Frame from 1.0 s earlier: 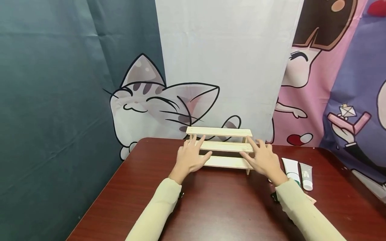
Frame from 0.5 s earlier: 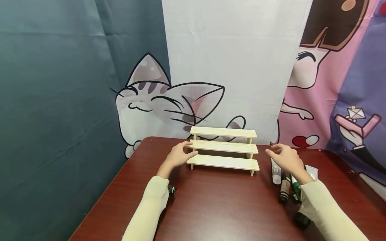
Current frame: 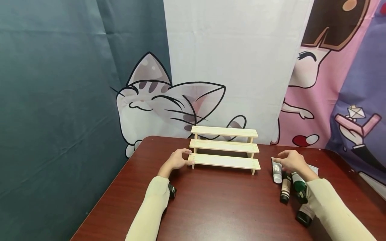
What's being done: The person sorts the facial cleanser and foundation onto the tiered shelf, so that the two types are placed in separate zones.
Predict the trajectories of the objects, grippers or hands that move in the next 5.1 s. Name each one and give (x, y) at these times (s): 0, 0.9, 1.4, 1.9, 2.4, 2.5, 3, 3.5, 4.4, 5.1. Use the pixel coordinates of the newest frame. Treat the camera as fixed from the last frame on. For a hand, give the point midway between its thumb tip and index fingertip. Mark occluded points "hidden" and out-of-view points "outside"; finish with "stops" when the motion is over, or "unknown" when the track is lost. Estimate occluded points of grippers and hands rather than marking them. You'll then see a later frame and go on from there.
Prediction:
gray cleanser tube with white cap: (277, 171) (275, 171) (274, 167) (275, 158) (267, 141) (264, 139) (244, 127) (225, 119) (209, 116) (208, 117)
right hand: (277, 159) (277, 170) (275, 164) (276, 154) (270, 137) (267, 135) (246, 123) (228, 116) (210, 113) (209, 115)

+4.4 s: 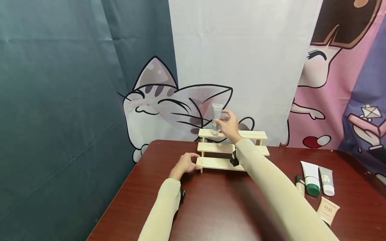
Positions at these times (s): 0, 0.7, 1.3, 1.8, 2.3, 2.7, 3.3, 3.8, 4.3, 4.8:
right hand: (218, 116) (216, 117) (226, 121) (238, 129) (255, 134) (279, 139) (311, 159) (317, 167) (316, 170) (312, 173)

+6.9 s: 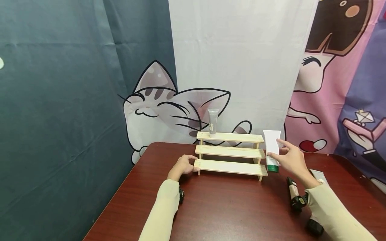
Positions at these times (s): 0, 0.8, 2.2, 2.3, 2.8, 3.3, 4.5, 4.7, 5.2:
white cleanser tube with green cap: (273, 151) (251, 134) (234, 122) (232, 122) (229, 121) stops
right hand: (274, 146) (252, 131) (236, 120) (235, 120) (231, 118) (230, 119) (228, 122) (227, 123) (235, 124)

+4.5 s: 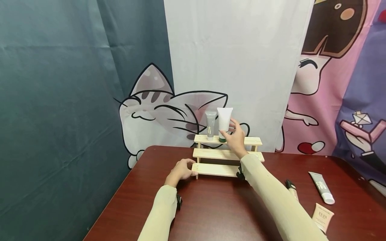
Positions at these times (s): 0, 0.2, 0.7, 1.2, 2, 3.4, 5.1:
right hand: (226, 124) (225, 125) (232, 127) (241, 132) (262, 139) (311, 161) unknown

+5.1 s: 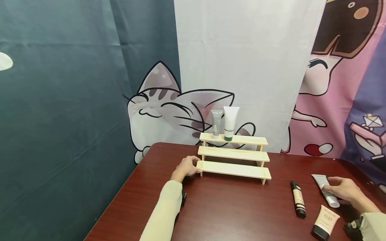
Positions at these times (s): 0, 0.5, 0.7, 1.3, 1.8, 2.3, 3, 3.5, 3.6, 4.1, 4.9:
gray cleanser tube with white cap: hidden (324, 185) (321, 181) (309, 171) (295, 160) (284, 151) (271, 140) (264, 137) (263, 136) (254, 131) (247, 126)

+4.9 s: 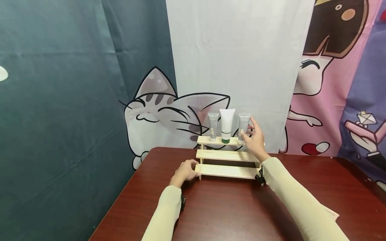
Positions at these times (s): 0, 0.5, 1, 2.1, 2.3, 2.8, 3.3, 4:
right hand: (247, 125) (245, 124) (244, 124) (247, 126) (249, 128) (254, 133) (263, 143) (281, 155)

